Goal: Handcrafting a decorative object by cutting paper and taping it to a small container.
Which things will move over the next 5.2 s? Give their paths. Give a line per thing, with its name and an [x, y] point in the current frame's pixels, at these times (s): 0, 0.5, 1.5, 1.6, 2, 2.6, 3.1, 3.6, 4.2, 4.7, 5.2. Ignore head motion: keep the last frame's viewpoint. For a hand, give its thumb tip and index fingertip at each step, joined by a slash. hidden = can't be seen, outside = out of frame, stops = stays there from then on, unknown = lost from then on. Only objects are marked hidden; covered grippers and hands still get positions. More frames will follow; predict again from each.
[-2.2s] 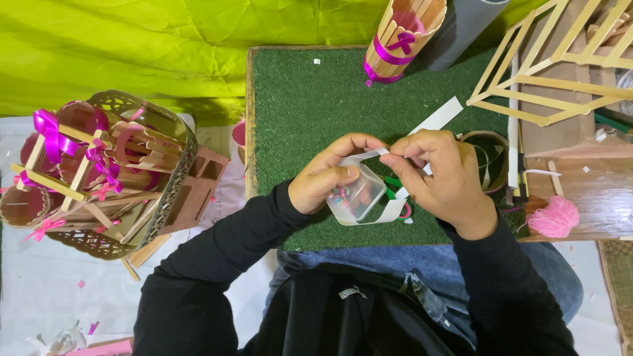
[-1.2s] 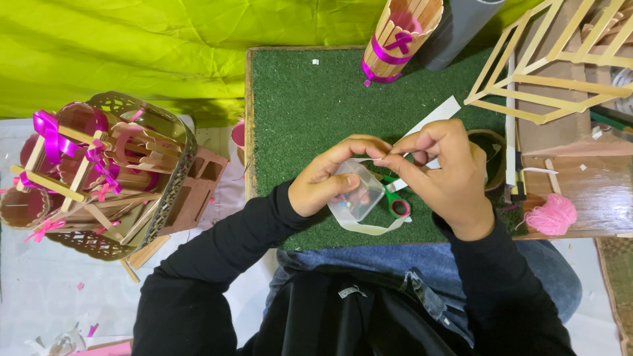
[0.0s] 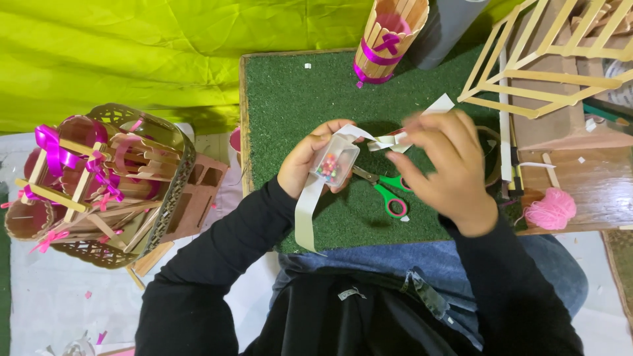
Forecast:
small clear plastic box of beads: [335, 162] [338, 169] [341, 207] [342, 209] [344, 210] [344, 210] [344, 211] [344, 211] [328, 163] [311, 130] [344, 83]
long white paper strip: [306, 203] [307, 211] [308, 225] [310, 226] [312, 226] [311, 226] [310, 227] [311, 226] [302, 205] [298, 178] [338, 141]
green and pink scissors: [385, 186] [386, 188] [386, 243] [385, 238] [385, 235] [384, 235] [382, 238] [380, 238] [413, 224] [393, 140] [409, 142]
roll of white double-sided tape: [393, 140] [397, 147] [388, 176] [387, 176] [391, 177] [390, 179] [388, 180] [386, 179] [394, 174] [387, 119] [390, 117]
left hand: [325, 138]/[351, 123] [332, 143]/[354, 137] [343, 203]/[353, 203] [344, 206]/[354, 205] [346, 207]/[356, 207] [346, 208]/[356, 209] [348, 209]/[357, 209] [348, 209]/[357, 209] [320, 146]/[334, 135] [297, 109]/[311, 102] [329, 60]/[347, 61]
right hand: [389, 151]/[399, 142] [397, 203]/[396, 180] [412, 275]/[376, 261] [414, 269]/[372, 255] [412, 264]/[369, 254] [413, 265]/[370, 257] [404, 272]/[373, 257] [399, 272]/[374, 258] [404, 254]/[422, 232] [416, 157]/[424, 144] [404, 129]/[402, 120]

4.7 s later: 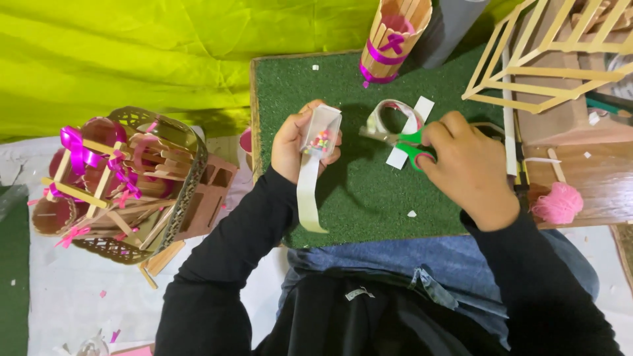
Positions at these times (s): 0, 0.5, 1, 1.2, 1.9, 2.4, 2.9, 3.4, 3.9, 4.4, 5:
small clear plastic box of beads: [320, 133] [353, 86] [395, 137] [398, 139] [409, 141] [410, 144] [412, 145] [409, 150] stops
long white paper strip: [308, 180] [347, 143] [364, 176] [364, 178] [374, 183] [374, 188] [373, 189] [371, 192] stops
green and pink scissors: [402, 141] [420, 138] stops
left hand: [307, 113]/[320, 106] [338, 64]/[356, 65] [392, 110]/[404, 101] [395, 110]/[408, 99] [411, 130]/[420, 108] [416, 133]/[421, 113] [417, 133]/[423, 112] [409, 133]/[417, 114] [416, 137]/[422, 117] [417, 138]/[423, 117] [419, 136]/[424, 112]
right hand: [424, 158]/[432, 145] [412, 131]/[410, 122] [421, 103]/[423, 83] [422, 98]/[426, 88] [432, 90]/[432, 93] [431, 90]/[434, 95] [435, 90]/[435, 98] [434, 89]/[435, 99] [436, 92]/[438, 105] [437, 93]/[437, 109] [433, 101]/[435, 105]

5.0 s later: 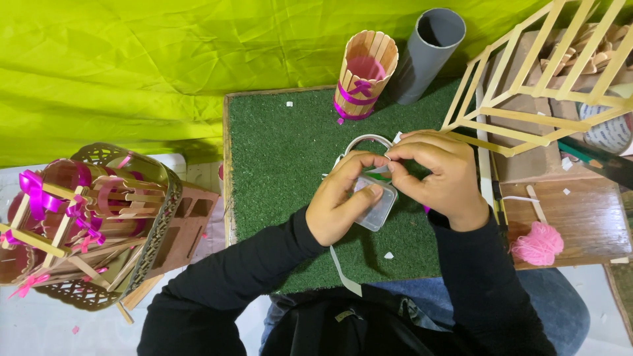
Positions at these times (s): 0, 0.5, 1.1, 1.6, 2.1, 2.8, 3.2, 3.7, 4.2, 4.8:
small clear plastic box of beads: [373, 204] [373, 201] [374, 202] [368, 195] [360, 187] [317, 139] [319, 142] [329, 154] [343, 171] [340, 174]
long white paper strip: [333, 253] [333, 251] [334, 250] [329, 237] [325, 229] [311, 187] [316, 189] [325, 187] [340, 197] [342, 201]
left hand: [379, 190]/[385, 163] [378, 190]/[387, 165] [378, 189]/[387, 164] [361, 170]/[383, 149] [349, 158]/[373, 140] [295, 125]/[313, 108] [297, 127]/[312, 111] [305, 135]/[321, 111] [326, 151]/[341, 120] [328, 157]/[337, 121]
right hand: [392, 154]/[394, 159] [394, 150]/[393, 156] [393, 149]/[398, 161] [396, 145]/[400, 157] [432, 130]/[422, 142] [333, 210]/[326, 193] [329, 207]/[324, 206] [348, 196]/[352, 192] [369, 179]/[374, 173] [359, 181]/[378, 132]

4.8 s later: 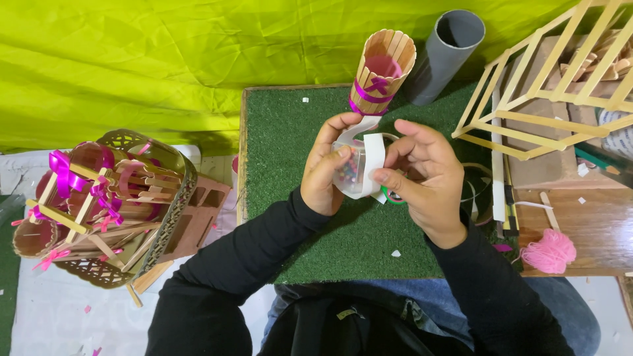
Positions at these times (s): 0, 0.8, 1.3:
left hand: [345, 150]/[356, 117] [361, 166]/[366, 129] [368, 166]/[367, 133]
right hand: [375, 175]/[397, 129] [385, 168]/[388, 158] [385, 168]/[387, 132]

